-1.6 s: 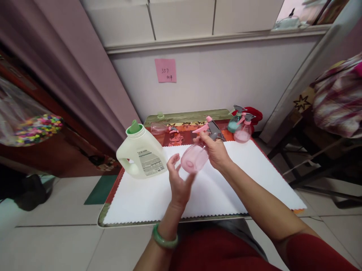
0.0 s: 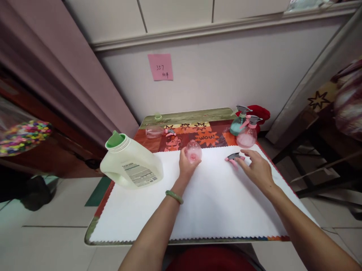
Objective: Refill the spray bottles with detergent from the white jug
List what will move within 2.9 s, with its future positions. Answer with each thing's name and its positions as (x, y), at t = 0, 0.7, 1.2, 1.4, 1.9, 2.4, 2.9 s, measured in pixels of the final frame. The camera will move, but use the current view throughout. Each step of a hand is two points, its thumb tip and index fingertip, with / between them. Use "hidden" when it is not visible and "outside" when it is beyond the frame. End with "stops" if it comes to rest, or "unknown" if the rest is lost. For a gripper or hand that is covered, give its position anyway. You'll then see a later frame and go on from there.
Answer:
white detergent jug with green spout: (131, 163) (131, 163) (140, 164) (150, 159) (145, 159) (137, 159) (129, 164)
left hand: (200, 160)/(188, 148) (127, 200)/(127, 200) (110, 199)/(113, 198) (102, 193)/(123, 183) (113, 178)/(129, 161) (98, 180)/(112, 164) (105, 184)/(111, 168)
right hand: (236, 158)/(239, 152) (130, 181)/(147, 144) (140, 168)/(148, 149) (149, 165)/(156, 150) (150, 160)/(164, 138) (171, 147)/(164, 141) (170, 148)/(161, 142)

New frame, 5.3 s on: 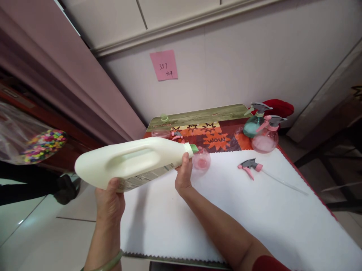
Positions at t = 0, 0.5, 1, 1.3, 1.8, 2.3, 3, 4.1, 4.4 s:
white detergent jug with green spout: (135, 163) (134, 162) (133, 161) (132, 161) (132, 160) (131, 161) (130, 160) (124, 162) (123, 163)

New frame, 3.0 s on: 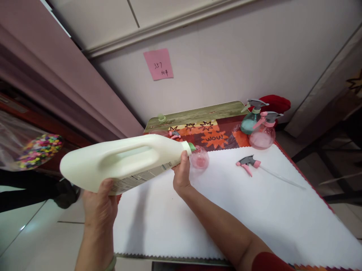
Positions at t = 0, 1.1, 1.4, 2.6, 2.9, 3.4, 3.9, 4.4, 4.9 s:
white detergent jug with green spout: (126, 163) (120, 165) (119, 166) (117, 166) stops
left hand: (117, 174)/(101, 162) (113, 178)/(100, 166) (111, 178)/(94, 167) (111, 178)/(93, 166) (112, 178)/(93, 167) (111, 178)/(94, 167) (111, 178)/(94, 168) (111, 178)/(97, 170) (112, 178)/(97, 172)

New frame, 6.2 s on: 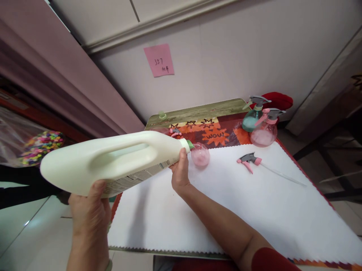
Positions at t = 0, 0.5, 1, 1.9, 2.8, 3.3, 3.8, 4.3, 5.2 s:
left hand: (112, 174)/(94, 166) (109, 175)/(92, 165) (108, 175)/(91, 165) (107, 176)/(88, 165) (107, 176)/(89, 167) (106, 175)/(88, 163) stops

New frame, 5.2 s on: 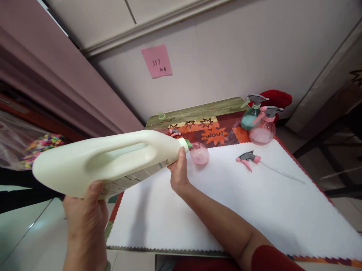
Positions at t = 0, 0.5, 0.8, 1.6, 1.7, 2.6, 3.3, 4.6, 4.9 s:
white detergent jug with green spout: (112, 163) (112, 162) (112, 162) (112, 162) (112, 163) (115, 174) (120, 167) (129, 168) (129, 168)
pink and grey spray head with tube: (248, 158) (248, 158) (248, 158) (248, 158) (248, 158) (248, 158) (248, 158) (247, 157) (258, 132)
left hand: (107, 175)/(89, 165) (107, 175)/(91, 167) (108, 175)/(89, 166) (108, 175)/(90, 167) (108, 175)/(90, 166) (100, 192)/(103, 176) (113, 211)/(119, 207) unknown
right hand: (182, 148)/(175, 142) (182, 148)/(174, 142) (182, 148)/(174, 142) (183, 148)/(175, 142) (183, 148)/(175, 142) (162, 154)/(166, 142) (114, 184)/(125, 154) (255, 160)/(255, 160) (256, 143)/(253, 147)

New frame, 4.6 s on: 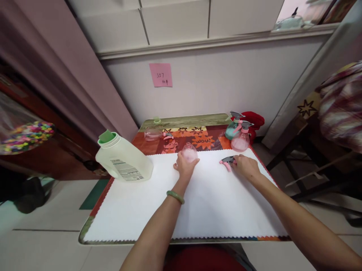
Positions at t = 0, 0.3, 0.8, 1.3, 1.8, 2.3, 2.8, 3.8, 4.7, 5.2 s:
translucent pink bottle body: hidden (189, 155) (189, 177) (175, 179) (171, 177) (177, 180) (176, 182) (177, 182) (176, 183) (173, 186)
pink and grey spray head with tube: (228, 161) (236, 139) (237, 66) (181, 134) (174, 138) (198, 140) (196, 145) (196, 147) (200, 146) (200, 152)
right hand: (234, 163)/(235, 163) (234, 147)/(232, 150) (220, 77)/(210, 86) (164, 146)/(167, 141) (156, 157)/(159, 149) (170, 140)/(174, 153) (171, 148)/(173, 161) (171, 149)/(170, 159) (175, 146)/(175, 158) (173, 152)/(171, 165)

